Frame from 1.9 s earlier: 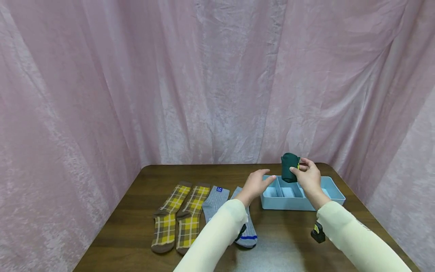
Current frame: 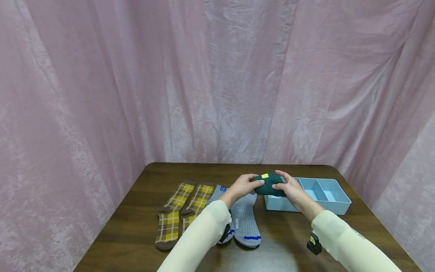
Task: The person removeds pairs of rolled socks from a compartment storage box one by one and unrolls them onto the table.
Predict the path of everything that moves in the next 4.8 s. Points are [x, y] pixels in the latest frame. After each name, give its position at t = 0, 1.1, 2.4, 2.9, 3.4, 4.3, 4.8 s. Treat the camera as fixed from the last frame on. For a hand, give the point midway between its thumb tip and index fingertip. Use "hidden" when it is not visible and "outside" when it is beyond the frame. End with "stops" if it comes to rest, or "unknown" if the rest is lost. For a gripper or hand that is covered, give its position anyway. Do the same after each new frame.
dark green sock with yellow marks: [269, 184] [270, 191] [276, 215] [279, 228] [283, 233] [284, 243] [285, 243]
dark green sock with yellow marks: [269, 187] [270, 193] [276, 217] [279, 230] [283, 236] hidden hidden
left hand: [261, 179] [260, 188] [264, 210] [268, 224] [270, 232] [270, 236] [273, 245]
right hand: [271, 177] [270, 187] [277, 210] [280, 222] [283, 220] stops

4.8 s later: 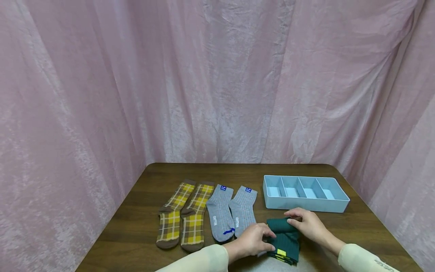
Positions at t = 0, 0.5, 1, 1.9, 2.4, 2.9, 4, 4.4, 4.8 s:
left hand: [273, 243] [274, 248] [274, 251] [275, 256] [274, 258] stops

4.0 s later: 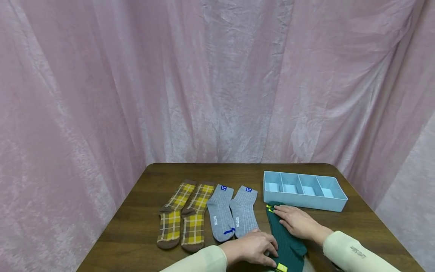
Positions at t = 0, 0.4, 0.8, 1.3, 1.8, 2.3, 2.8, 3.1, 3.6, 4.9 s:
dark green sock with yellow marks: [287, 240] [287, 239] [287, 239] [294, 238] [303, 238] [303, 236] [304, 233] [303, 232] [303, 231] [298, 229]
left hand: [274, 261] [273, 261] [274, 260] [277, 258] [277, 244] [277, 246] [272, 235] [270, 228] [273, 232] [272, 222]
right hand: [274, 215] [277, 213] [276, 213] [291, 216] [311, 220] [314, 226] [321, 231] [322, 229] [321, 230] [310, 232]

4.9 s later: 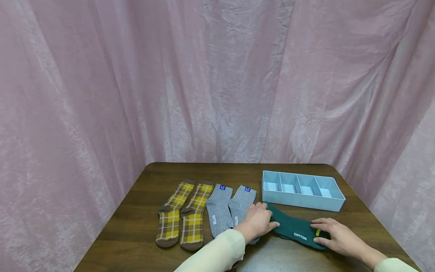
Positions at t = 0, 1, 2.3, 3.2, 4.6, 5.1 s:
dark green sock with yellow marks: [296, 229] [289, 235] [283, 235] [284, 235] [294, 236] [309, 236]
left hand: [270, 221] [267, 222] [258, 222] [261, 226] [267, 228] [267, 228]
right hand: [308, 232] [301, 240] [287, 227] [287, 224] [301, 229] [316, 230]

